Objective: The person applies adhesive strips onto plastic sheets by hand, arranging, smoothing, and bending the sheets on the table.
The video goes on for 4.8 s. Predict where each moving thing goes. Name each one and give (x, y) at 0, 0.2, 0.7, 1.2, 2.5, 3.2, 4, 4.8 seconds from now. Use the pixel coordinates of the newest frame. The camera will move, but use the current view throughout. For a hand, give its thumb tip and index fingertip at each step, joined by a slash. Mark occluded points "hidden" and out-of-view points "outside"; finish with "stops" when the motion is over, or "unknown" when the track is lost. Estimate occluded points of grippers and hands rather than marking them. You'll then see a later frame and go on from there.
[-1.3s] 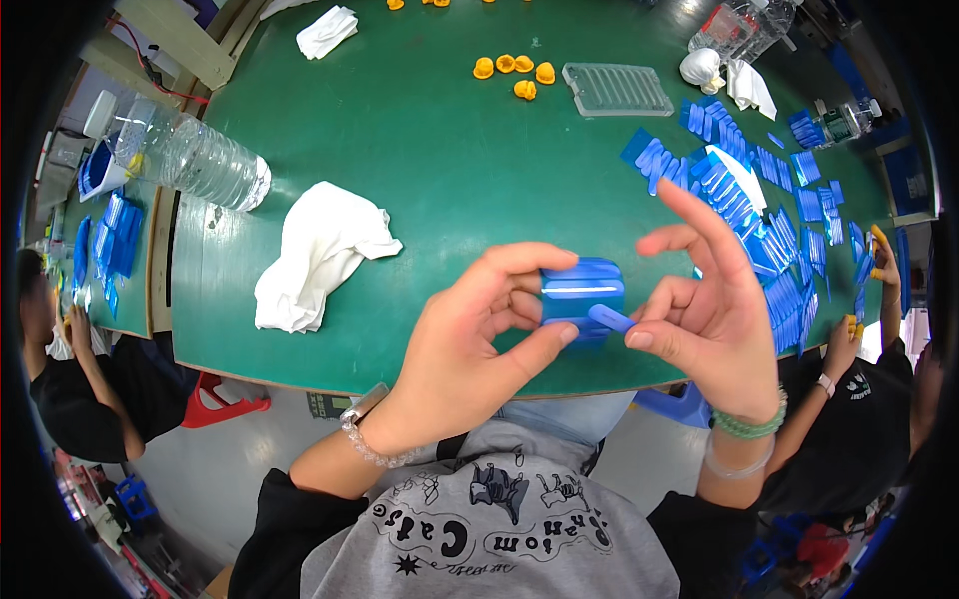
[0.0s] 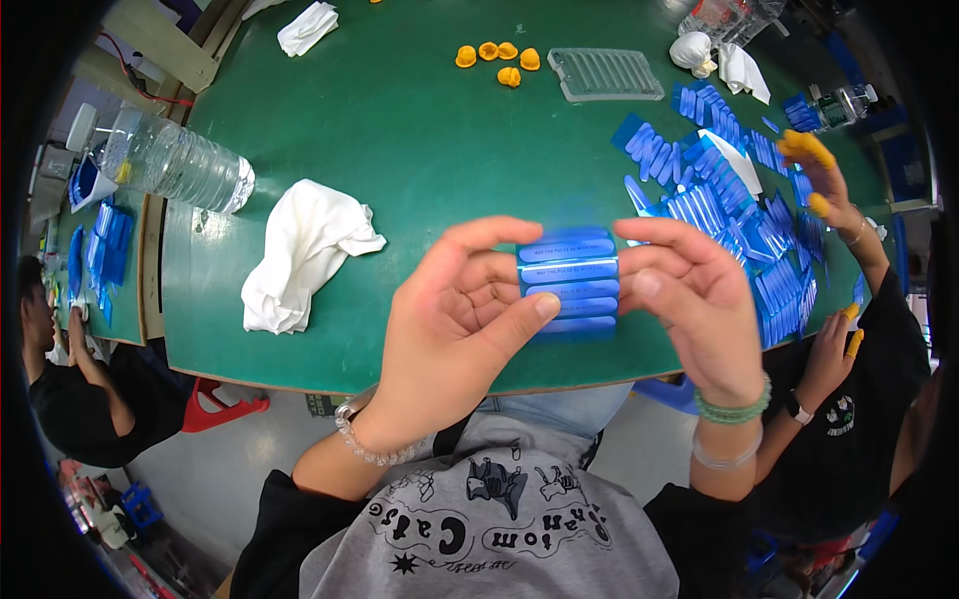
blue plastic sheet with strips: (568, 280) (582, 292) (578, 269) (577, 283) (555, 276) (564, 310) (502, 258) (459, 233)
blue plastic sheet with strips: (695, 210) (695, 210) (695, 210) (695, 210) (695, 210) (695, 210) (704, 212) (664, 235)
left hand: (548, 301)/(530, 229) (557, 312)/(556, 253) (564, 308)/(549, 248) (568, 296)/(514, 209) (565, 302)/(489, 206) (545, 308)/(478, 201) (477, 239)/(469, 212) (509, 338)/(479, 251)
right hand: (641, 282)/(630, 224) (630, 291)/(621, 227) (615, 300)/(621, 218) (589, 294)/(606, 231) (578, 305)/(625, 208) (560, 314)/(592, 234) (669, 254)/(680, 222) (592, 361)/(618, 296)

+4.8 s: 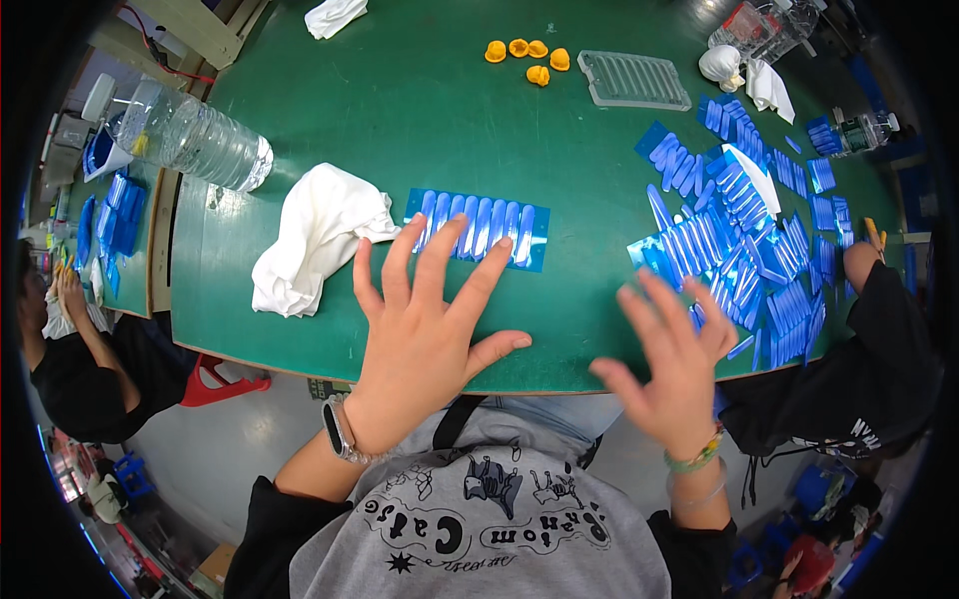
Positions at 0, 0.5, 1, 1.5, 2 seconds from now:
blue plastic sheet with strips: (682, 247) (609, 294) (604, 322) (581, 310) (585, 326)
left hand: (520, 338)/(497, 249) (542, 382)/(554, 308) (549, 403)/(566, 386) (556, 338)/(555, 322) (569, 319)/(568, 311)
right hand: (600, 368)/(632, 305) (590, 384)/(608, 334) (643, 387)/(665, 371) (590, 358)/(632, 321) (599, 350)/(622, 313)

